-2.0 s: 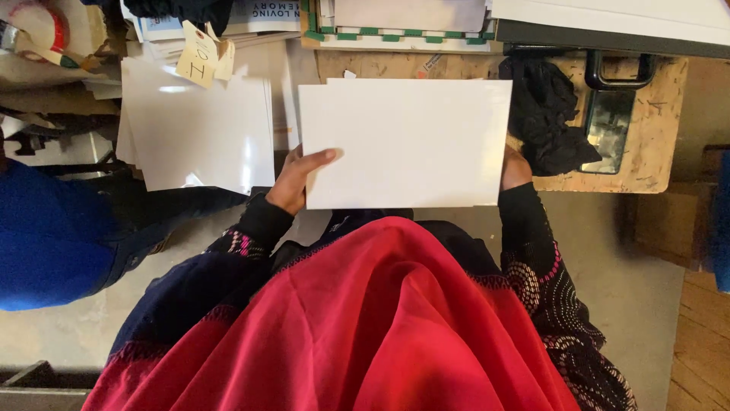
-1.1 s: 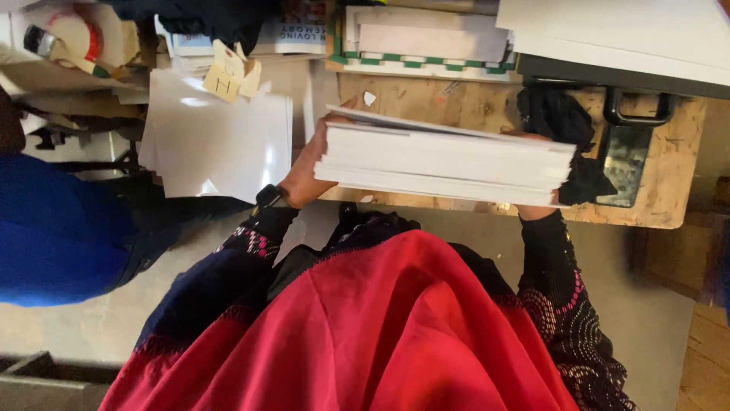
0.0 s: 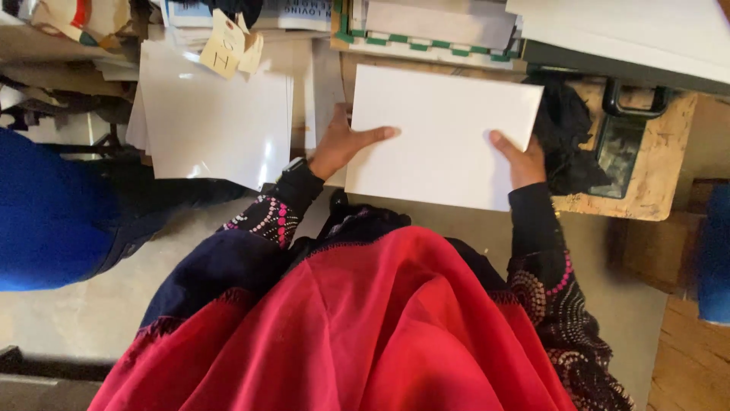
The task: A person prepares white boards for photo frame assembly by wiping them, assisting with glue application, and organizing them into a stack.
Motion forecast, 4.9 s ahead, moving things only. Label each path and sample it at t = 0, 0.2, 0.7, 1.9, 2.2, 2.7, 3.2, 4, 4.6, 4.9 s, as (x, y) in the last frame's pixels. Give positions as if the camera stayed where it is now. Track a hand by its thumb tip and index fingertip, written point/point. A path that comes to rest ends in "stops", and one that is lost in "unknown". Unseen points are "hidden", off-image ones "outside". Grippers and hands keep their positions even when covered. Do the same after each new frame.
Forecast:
thick stack of white boards: (440, 137) (436, 139) (434, 137) (462, 111) stops
glossy white board: hidden hidden (433, 140) (458, 168) (450, 140) (443, 144) (442, 142) (440, 131) (391, 117) (335, 96)
left hand: (390, 131)/(355, 111) (395, 136)/(357, 121) (354, 145)/(348, 116) (354, 140)/(391, 150) (347, 135)/(356, 110) (352, 143)/(348, 131) (336, 131)/(342, 122) (340, 126)/(346, 113) (302, 121)/(302, 105) (253, 108)/(240, 77)
right hand: (475, 135)/(499, 127) (471, 138)/(504, 133) (500, 154)/(518, 144) (588, 138)/(537, 135) (509, 149)/(555, 113) (534, 141)/(535, 138) (548, 145)/(540, 128) (539, 133)/(535, 119) (514, 143)/(522, 120) (498, 162)/(524, 152)

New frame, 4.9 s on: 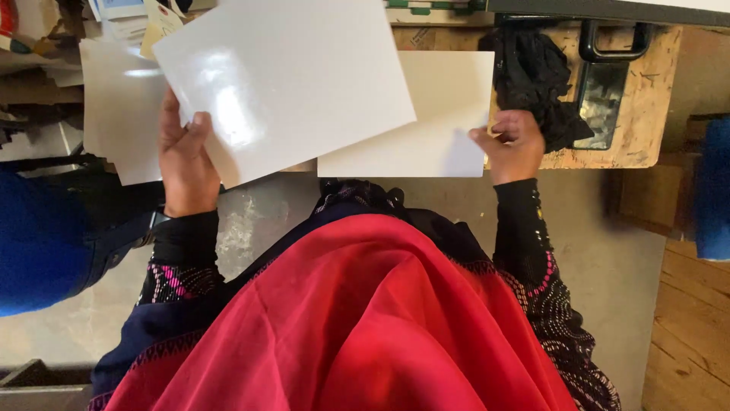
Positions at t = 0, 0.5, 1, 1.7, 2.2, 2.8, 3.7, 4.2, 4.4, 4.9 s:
thick stack of white boards: (424, 123) (424, 123) (424, 123) (424, 123) (424, 123) (424, 123) (424, 123) (424, 123) (427, 133) (437, 98)
glossy white board: (287, 82) (399, 149) (401, 165) (315, 110) (317, 141) (356, 138) (415, 126) (460, 133) (448, 129) (440, 137)
glossy white board: hidden hidden hidden (492, 93) (438, 134) (394, 160) (415, 129) (460, 134) (448, 130) (440, 138)
left hand: (199, 108)/(180, 76) (306, 143)/(307, 118) (311, 151)/(307, 120) (231, 132)/(207, 91) (258, 135)/(267, 117) (312, 141)/(295, 105) (331, 130)/(322, 109) (323, 150)/(305, 158) (326, 147)/(305, 156) (346, 158)/(331, 154)
right hand: (472, 131)/(499, 117) (493, 135)/(504, 131) (489, 146)/(495, 136) (512, 134)/(534, 109) (525, 197)/(517, 169) (478, 187)/(477, 185) (468, 143)/(494, 137) (524, 137)/(535, 130) (503, 131)/(517, 124) (491, 142)/(504, 126)

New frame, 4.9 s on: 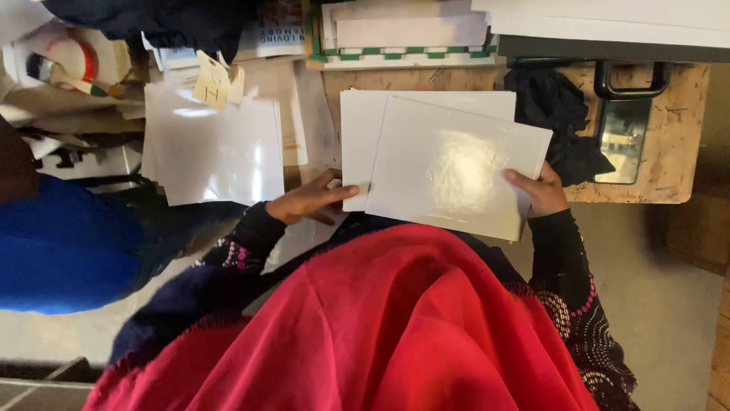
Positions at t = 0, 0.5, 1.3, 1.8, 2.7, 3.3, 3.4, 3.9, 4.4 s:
thick stack of white boards: (417, 146) (425, 73) (416, 103) (369, 86) (381, 136) (459, 134) (464, 129) (450, 105) (443, 99)
glossy white board: (455, 166) (451, 163) (442, 166) (622, 275) hidden hidden hidden hidden hidden
glossy white board: (455, 167) (451, 164) (442, 167) (622, 275) hidden hidden hidden hidden hidden
small bunch of white boards: hidden hidden hidden hidden hidden (422, 185) (426, 187) (421, 211) (425, 203)
left hand: (359, 186)/(349, 180) (378, 150)/(368, 134) (359, 171)/(339, 100) (361, 178)/(340, 113) (365, 179)/(333, 107) (364, 186)/(333, 93) (354, 191)/(332, 90) (356, 172)/(332, 92) (356, 171)/(334, 92)
right hand: (506, 171)/(519, 156) (499, 172)/(517, 155) (482, 178)/(519, 164) (729, 220)/(729, 228) (561, 147)/(558, 162) (505, 187)/(530, 194) (509, 190)/(517, 192) (513, 228)/(501, 226) (522, 207)/(518, 185)

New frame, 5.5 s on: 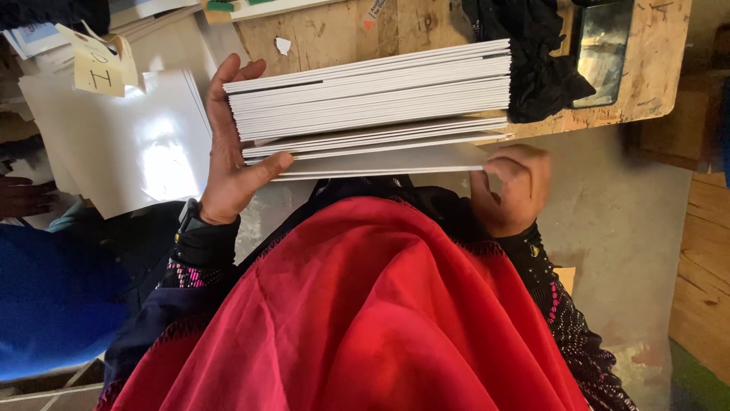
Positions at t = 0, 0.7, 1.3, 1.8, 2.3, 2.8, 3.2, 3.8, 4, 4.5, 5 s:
thick stack of white boards: (371, 100) (372, 96) (370, 97) (370, 97) (370, 98) (367, 99) (366, 112) (364, 123) (363, 129) (363, 111) (362, 96)
small bunch of white boards: (382, 167) (377, 182) (375, 174) (375, 177) (371, 174) (373, 171) (376, 172) (366, 193) (367, 195) (374, 185) (372, 182)
left hand: (291, 155)/(235, 63) (289, 152)/(235, 60) (285, 155)/(237, 65) (286, 156)/(236, 63) (286, 153)/(239, 66) (278, 153)/(238, 74) (282, 157)/(239, 79) (281, 171)/(246, 85) (282, 172)/(248, 90) (281, 152)/(240, 78) (277, 144)/(241, 70)
right hand: (496, 163)/(489, 166) (473, 181)/(474, 162) (486, 171)/(473, 145) (487, 162)/(474, 148) (489, 175)/(461, 137) (427, 167)/(401, 150) (409, 158)/(390, 157) (410, 191)/(411, 192) (412, 192)/(414, 192) (418, 191)/(419, 197) (420, 200)/(420, 199)

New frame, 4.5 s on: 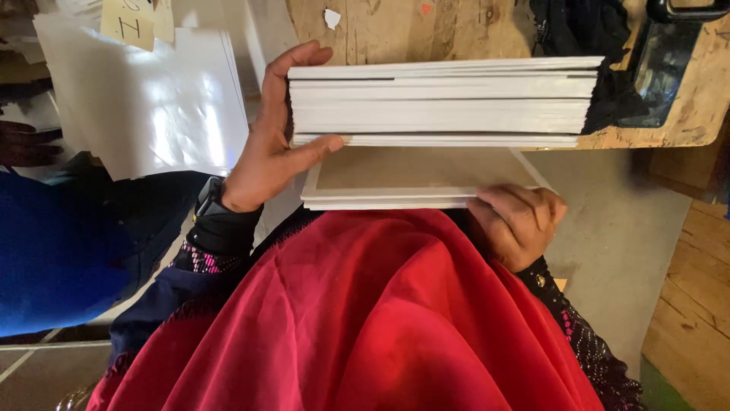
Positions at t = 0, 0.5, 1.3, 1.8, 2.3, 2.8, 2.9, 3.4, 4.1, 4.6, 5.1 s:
thick stack of white boards: (440, 104) (443, 87) (438, 99) (436, 127) (429, 118) (439, 116) (440, 110) (444, 108) stops
small bunch of white boards: (424, 183) (423, 179) (443, 188) hidden hidden hidden hidden hidden hidden hidden hidden
left hand: (342, 137)/(312, 49) (341, 128)/(315, 41) (346, 136)/(310, 58) (355, 162)/(309, 75) (353, 166)/(264, 35) (363, 155)/(314, 56) (364, 155)/(317, 65) (367, 166)/(319, 49) (357, 163)/(322, 40) (355, 145)/(325, 44) (352, 145)/(326, 50)
right hand: (473, 195)/(473, 201) (473, 204)/(472, 204) (499, 225)/(502, 221) unknown

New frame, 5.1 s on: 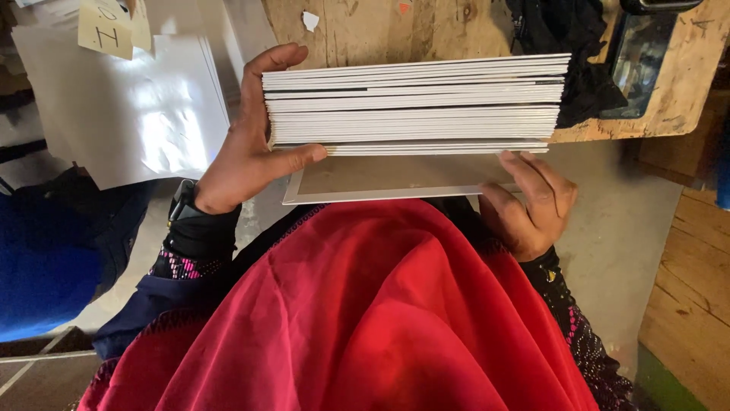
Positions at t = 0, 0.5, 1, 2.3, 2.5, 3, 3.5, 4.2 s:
thick stack of white boards: (413, 106) (411, 105) (410, 100) (411, 98) (410, 99) (407, 118) (406, 90) (405, 87)
small bunch of white boards: (401, 180) (400, 179) (399, 178) (394, 170) (399, 175) (394, 190) (393, 177) (397, 161)
left hand: (325, 148)/(293, 56) (325, 147)/(291, 53) (325, 141)/(290, 50) (324, 140)/(287, 47) (325, 144)/(288, 50) (324, 160)/(294, 65) (319, 125)/(285, 44) (333, 172)/(268, 22)
right hand: (489, 175)/(482, 189) (489, 169)/(483, 188) (480, 194)/(482, 195) (479, 167)/(480, 181) (476, 173)/(477, 182) (479, 185)/(477, 201) (470, 175)/(481, 193) (487, 149)/(474, 164)

